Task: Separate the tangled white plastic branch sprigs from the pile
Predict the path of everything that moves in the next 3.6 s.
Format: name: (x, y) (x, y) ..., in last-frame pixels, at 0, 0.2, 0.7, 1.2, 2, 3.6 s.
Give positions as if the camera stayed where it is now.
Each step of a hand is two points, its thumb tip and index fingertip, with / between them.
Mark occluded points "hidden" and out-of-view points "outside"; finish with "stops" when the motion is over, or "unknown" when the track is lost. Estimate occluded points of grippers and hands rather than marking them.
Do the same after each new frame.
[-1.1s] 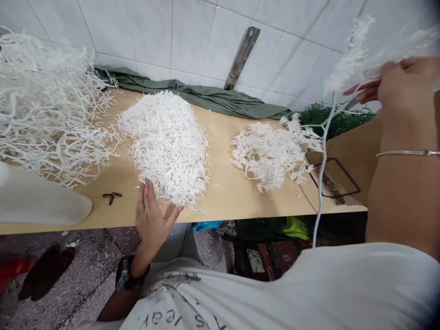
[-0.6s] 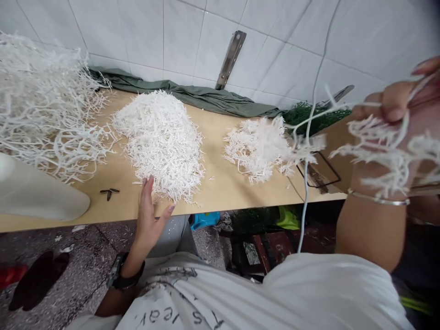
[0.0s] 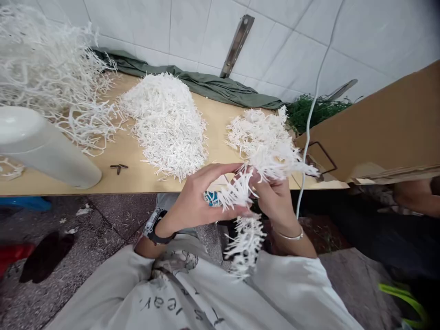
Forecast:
white plastic branch sprig: (247, 192) (211, 206) (182, 222) (173, 229) (176, 217) (167, 224)
left hand: (247, 218)/(245, 169) (220, 202)/(224, 190) (186, 201)/(193, 193) (180, 201)/(187, 198) (180, 195)/(184, 201) (184, 206)/(184, 206)
right hand: (244, 177)/(238, 205) (217, 190)/(213, 208) (242, 221)/(204, 203) (191, 209)/(191, 198) (185, 200)/(192, 208) (213, 140)/(212, 143)

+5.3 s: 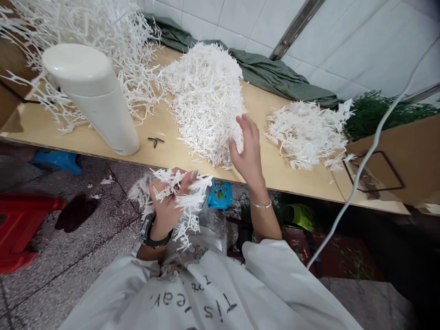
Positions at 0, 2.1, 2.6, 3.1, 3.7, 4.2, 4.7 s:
white plastic branch sprig: (180, 197) (162, 204) (173, 198) (184, 193) (208, 195) (208, 202) (205, 194)
left hand: (194, 172)/(191, 188) (165, 184)/(173, 177) unknown
right hand: (229, 136)/(233, 120) (212, 203)/(229, 216) unknown

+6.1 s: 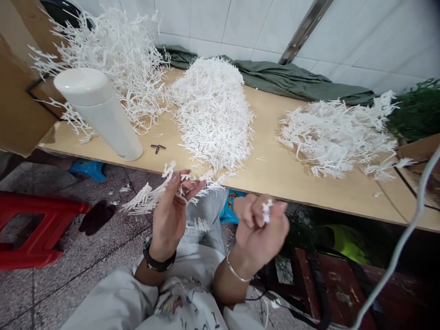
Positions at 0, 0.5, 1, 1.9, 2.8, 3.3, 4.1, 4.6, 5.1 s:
white plastic branch sprig: (175, 192) (180, 190) (171, 190) (167, 189) (178, 201) (167, 208) (173, 199) (168, 198) (181, 202)
left hand: (177, 171)/(183, 172) (173, 169)/(183, 166) (162, 166)/(176, 163) (165, 166)/(196, 158) (186, 184)/(183, 190) (160, 178)/(167, 179) (185, 179)/(187, 174) (173, 175)/(169, 167) (184, 179)/(181, 173)
right hand: (286, 201)/(262, 230) (236, 152)/(232, 147) (230, 148)/(235, 155) (187, 194)/(191, 192) (205, 209)/(204, 231) (277, 203)/(255, 221) (207, 183)/(209, 206) (224, 159)/(224, 156) (219, 183)/(222, 206)

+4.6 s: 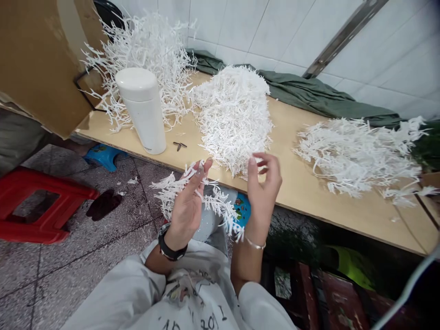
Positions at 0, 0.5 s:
white plastic branch sprig: (196, 191) (206, 196)
left hand: (202, 170)/(201, 162) (209, 176)/(210, 170)
right hand: (249, 162)/(249, 159) (248, 183)/(245, 205)

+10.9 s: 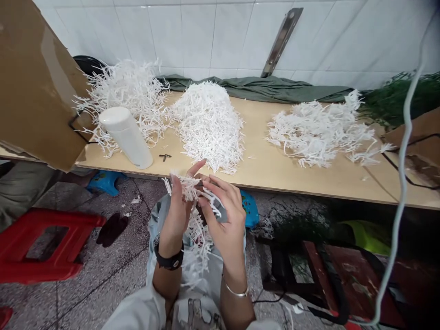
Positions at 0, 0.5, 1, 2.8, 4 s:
white plastic branch sprig: (191, 202) (194, 182) (201, 188) (177, 202) (185, 200)
left hand: (174, 172)/(205, 161) (172, 168)/(201, 158) (179, 174)/(215, 175) (171, 186)/(175, 189) (191, 194)/(191, 192)
right hand: (203, 200)/(203, 184) (202, 195)/(197, 188) (208, 196)/(207, 191) (223, 180)/(227, 160) (200, 200)/(207, 193)

